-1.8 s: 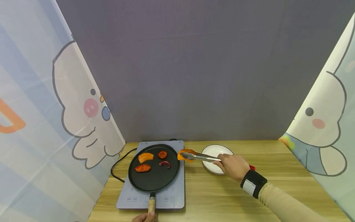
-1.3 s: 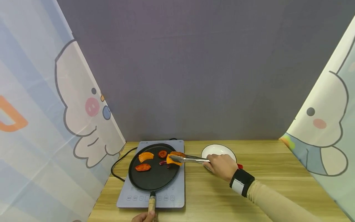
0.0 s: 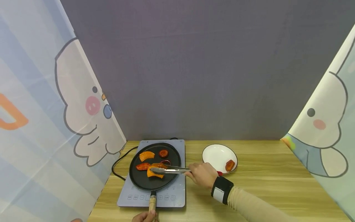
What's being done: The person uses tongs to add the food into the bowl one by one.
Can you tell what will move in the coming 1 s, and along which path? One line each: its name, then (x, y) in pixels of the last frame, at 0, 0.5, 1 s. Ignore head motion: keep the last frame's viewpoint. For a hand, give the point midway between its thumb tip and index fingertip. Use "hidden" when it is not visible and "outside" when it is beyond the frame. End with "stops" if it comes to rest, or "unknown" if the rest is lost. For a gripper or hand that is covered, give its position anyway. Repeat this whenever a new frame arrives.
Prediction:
metal tongs with red handle: (181, 170) (174, 175) (171, 175)
orange pumpkin slice: (155, 173) (149, 177) (146, 177)
right hand: (189, 178) (182, 182) (179, 182)

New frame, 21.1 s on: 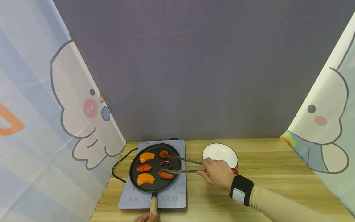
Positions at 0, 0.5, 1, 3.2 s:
metal tongs with red handle: (193, 166) (203, 163) (215, 163) (233, 169)
right hand: (202, 174) (210, 171) (224, 172) (249, 188)

